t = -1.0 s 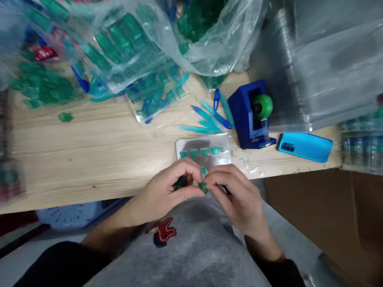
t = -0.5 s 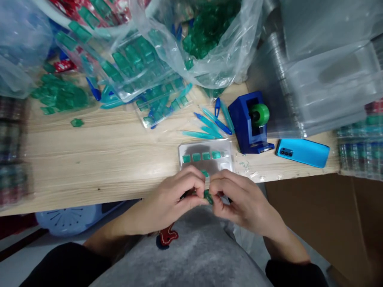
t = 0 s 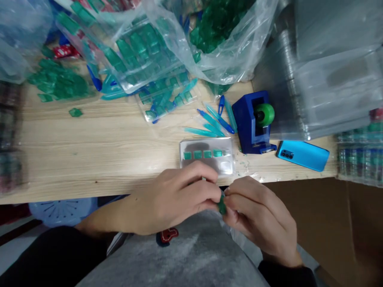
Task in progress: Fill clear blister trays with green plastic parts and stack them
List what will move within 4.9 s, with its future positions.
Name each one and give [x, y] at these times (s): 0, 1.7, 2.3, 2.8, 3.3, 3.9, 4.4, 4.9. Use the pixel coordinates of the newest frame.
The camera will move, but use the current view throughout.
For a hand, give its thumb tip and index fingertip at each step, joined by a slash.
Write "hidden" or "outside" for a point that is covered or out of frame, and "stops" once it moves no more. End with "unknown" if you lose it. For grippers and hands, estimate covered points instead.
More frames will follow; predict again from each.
small green plastic part: hidden hidden [194, 164] [238, 160] [229, 154] [229, 153] [226, 153] [225, 153]
small green plastic part: [205, 171] [205, 171] [205, 171] [205, 171] [205, 171] [205, 171] [206, 172] [200, 178]
left hand: [215, 198]/[215, 202] outside/[48, 79] [193, 174]/[192, 139] [194, 177]/[199, 177] [207, 174]/[208, 169] [206, 173]/[207, 169] [205, 173]/[210, 168] [199, 180]/[206, 171]
right hand: [227, 204]/[219, 207] [223, 165]/[221, 161] [197, 174]/[191, 159] [236, 165]/[237, 157] [232, 156]/[225, 150] [234, 157]/[227, 152] [229, 156]/[221, 149] [224, 157]/[220, 148]

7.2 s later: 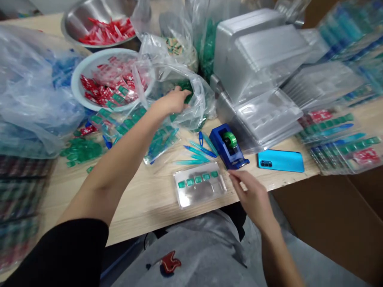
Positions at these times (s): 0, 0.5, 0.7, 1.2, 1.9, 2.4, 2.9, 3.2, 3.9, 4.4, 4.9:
clear blister tray: [200, 185] [200, 185] [200, 185] [200, 185] [200, 185] [200, 185] [195, 182] [118, 131] [94, 88] stops
handful of green plastic parts: hidden hidden hidden [175, 111] [193, 175] [251, 195] [243, 199] [235, 196] [198, 180] [198, 183] [200, 188]
right hand: [234, 177]/[228, 173] [227, 185]/[220, 182] [230, 185]/[223, 181] [209, 148]/[186, 156] [196, 153]/[185, 157] [254, 177]/[243, 180] [244, 183]/[235, 186] [235, 181]/[228, 181] [199, 164]/[192, 166] [196, 164]/[189, 168] [196, 180]/[193, 174]

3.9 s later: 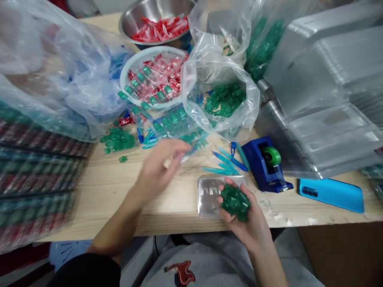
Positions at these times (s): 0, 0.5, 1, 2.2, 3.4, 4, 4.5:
handful of green plastic parts: [235, 202] [234, 205] [245, 217] [222, 217] [230, 205] [229, 207] [219, 210]
small green plastic part: hidden hidden [224, 197] [207, 227] [203, 191] stops
left hand: [182, 153]/[190, 148] [233, 205]/[235, 198] [223, 202]/[230, 186] [209, 228]/[204, 225] [201, 188]/[202, 190] [204, 197]/[208, 191] [213, 213]/[217, 206]
right hand: [240, 185]/[227, 182] [237, 184]/[222, 183] [240, 205]/[236, 197] [209, 223]/[206, 217] [219, 198]/[218, 198] [233, 196]/[221, 191] [209, 219]/[208, 189]

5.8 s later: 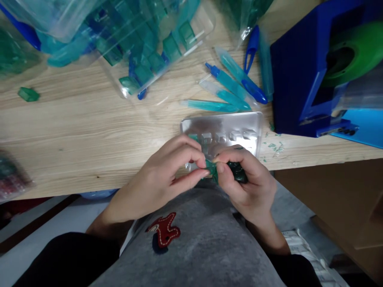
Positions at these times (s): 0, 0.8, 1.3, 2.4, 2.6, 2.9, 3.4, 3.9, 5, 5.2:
handful of green plastic parts: [235, 171] [235, 176] [240, 177] [245, 167] [252, 166] [256, 170] [252, 181] [276, 169] [275, 176] [266, 180]
small green plastic part: [211, 168] [205, 177] [201, 171] [205, 143] [205, 137] stops
small green plastic part: hidden hidden hidden [204, 177] [204, 177] [209, 177] [218, 177] [222, 137] [217, 138] [217, 138]
small green plastic part: hidden hidden hidden hidden hidden hidden hidden hidden [248, 170] [249, 179]
left hand: [204, 169]/[205, 172] [197, 177]/[194, 181] [194, 170]/[190, 164] [208, 142]/[218, 138] [211, 151]/[215, 146] [209, 183]/[206, 177] [212, 177]/[227, 168] [221, 147]/[229, 144] [237, 171]/[257, 159] [232, 171]/[254, 166]
right hand: [217, 162]/[214, 165] [213, 171]/[200, 174] [226, 160]/[219, 156] [246, 146]/[232, 143] [257, 145]/[242, 139] [259, 149]/[248, 143] [225, 178]/[229, 169] [257, 157]/[260, 149] [249, 175]/[256, 153] [239, 173]/[246, 165]

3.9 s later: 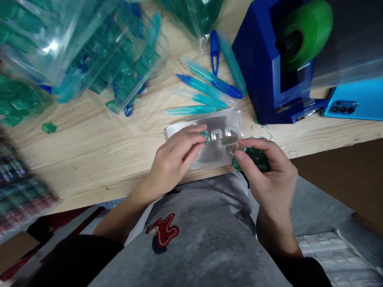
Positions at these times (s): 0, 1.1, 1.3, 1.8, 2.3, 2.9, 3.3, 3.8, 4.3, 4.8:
handful of green plastic parts: [254, 160] [244, 167] [237, 173] [243, 173] [275, 163] [277, 161] [262, 165] [270, 177] [269, 188] [271, 161]
small green plastic part: hidden [210, 162] [211, 170] [208, 159] [216, 139] [216, 138] [222, 140] stops
small green plastic part: hidden hidden hidden hidden hidden hidden hidden [249, 166] [237, 181] [239, 153]
left hand: [201, 146]/[206, 143] [211, 167]/[221, 153] [205, 167]/[220, 160] [205, 164]/[216, 152] [217, 143]/[227, 129] [219, 143]/[226, 132] [225, 149]/[233, 133] [235, 167]/[244, 168] [227, 175]/[237, 181] [225, 148]/[231, 152]
right hand: [235, 152]/[235, 143] [220, 169]/[223, 147] [213, 169]/[213, 161] [225, 164]/[222, 162] [254, 153]/[256, 149] [254, 151]/[258, 147] [250, 162]/[250, 132] [251, 174]/[258, 150] [239, 185]/[241, 175] [249, 153]/[247, 155]

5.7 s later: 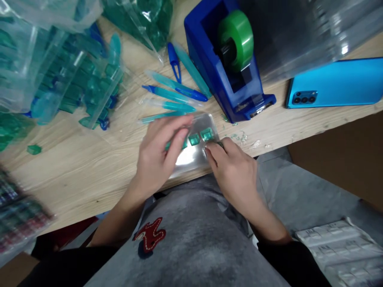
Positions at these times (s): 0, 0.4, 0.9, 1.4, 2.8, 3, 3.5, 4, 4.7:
handful of green plastic parts: [251, 152] [257, 150] [248, 158] [245, 152] [177, 177] [172, 173] [183, 183] [179, 171] [175, 168]
small green plastic part: [155, 152] [155, 152] [142, 156] hidden hidden hidden hidden hidden hidden
small green plastic part: [169, 146] [169, 146] [158, 149] hidden hidden hidden hidden hidden hidden
small green plastic part: [182, 142] [182, 142] [173, 142] hidden hidden hidden hidden hidden hidden
small green plastic part: [194, 140] [194, 140] [182, 138] hidden hidden hidden hidden hidden hidden
small green plastic part: hidden hidden hidden hidden [167, 164] [162, 161] [164, 182] [162, 165] [155, 163]
left hand: [185, 134]/[198, 124] [186, 171]/[188, 172] [169, 184]/[176, 188] unknown
right hand: [211, 149]/[208, 153] [246, 142]/[242, 131] [232, 150]/[230, 145] [223, 144]/[224, 135] [170, 186]/[170, 121] [165, 179]/[149, 129] [169, 183]/[157, 176] [165, 170]/[167, 169] [155, 170]/[154, 162]

